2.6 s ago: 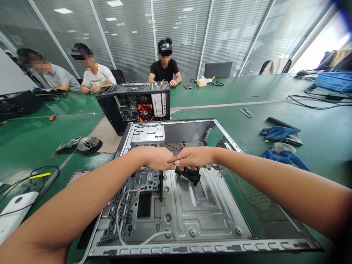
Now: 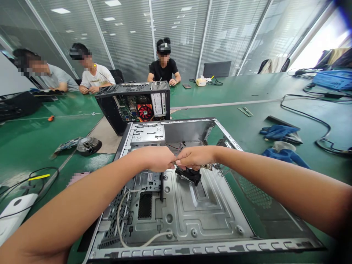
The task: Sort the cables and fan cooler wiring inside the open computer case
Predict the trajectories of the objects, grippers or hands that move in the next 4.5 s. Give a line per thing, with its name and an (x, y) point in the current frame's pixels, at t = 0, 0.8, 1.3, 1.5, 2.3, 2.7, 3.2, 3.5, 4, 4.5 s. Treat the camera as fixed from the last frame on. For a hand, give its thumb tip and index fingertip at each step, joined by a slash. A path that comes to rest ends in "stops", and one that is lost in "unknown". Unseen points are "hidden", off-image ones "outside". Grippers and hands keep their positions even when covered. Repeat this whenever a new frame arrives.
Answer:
left hand: (174, 167)/(171, 168) (173, 165)/(169, 168) (176, 166)/(171, 167) (175, 168)/(172, 168) (175, 166)/(170, 167) (174, 167)/(168, 170) (174, 165)/(165, 168) (173, 164)/(167, 169) (172, 165)/(164, 167) (168, 164)/(163, 168)
right hand: (175, 165)/(186, 169) (175, 165)/(185, 168) (176, 166)/(185, 169) (175, 166)/(186, 169) (176, 162)/(185, 168) (176, 166)/(179, 164) (175, 161)/(182, 166) (174, 160)/(178, 165) (173, 155)/(186, 162) (177, 163)/(179, 163)

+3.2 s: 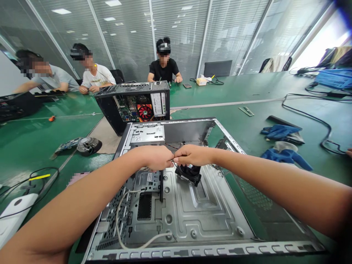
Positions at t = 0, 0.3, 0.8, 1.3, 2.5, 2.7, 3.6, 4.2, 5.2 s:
left hand: (173, 166)/(164, 169) (172, 165)/(166, 169) (171, 165)/(164, 167) (168, 164)/(163, 169) (163, 172)/(162, 176) (166, 172)/(161, 176) (165, 167)/(161, 172) stops
right hand: (175, 162)/(182, 166) (174, 161)/(178, 165) (172, 156)/(186, 163) (176, 163)/(179, 163) (169, 169)/(176, 170) (174, 175)/(173, 167) (172, 168)/(173, 163) (170, 166)/(174, 172) (174, 163)/(176, 163)

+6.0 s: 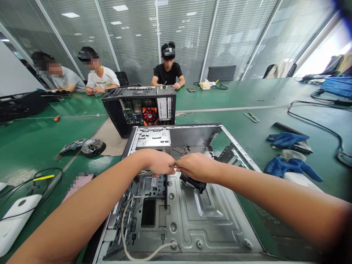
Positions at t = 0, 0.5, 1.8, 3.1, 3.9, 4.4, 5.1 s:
right hand: (178, 169)/(182, 171) (178, 170)/(182, 172) (177, 169)/(182, 173) (176, 168)/(181, 175) (176, 170)/(181, 178) (175, 169)/(181, 176) (176, 168)/(180, 173)

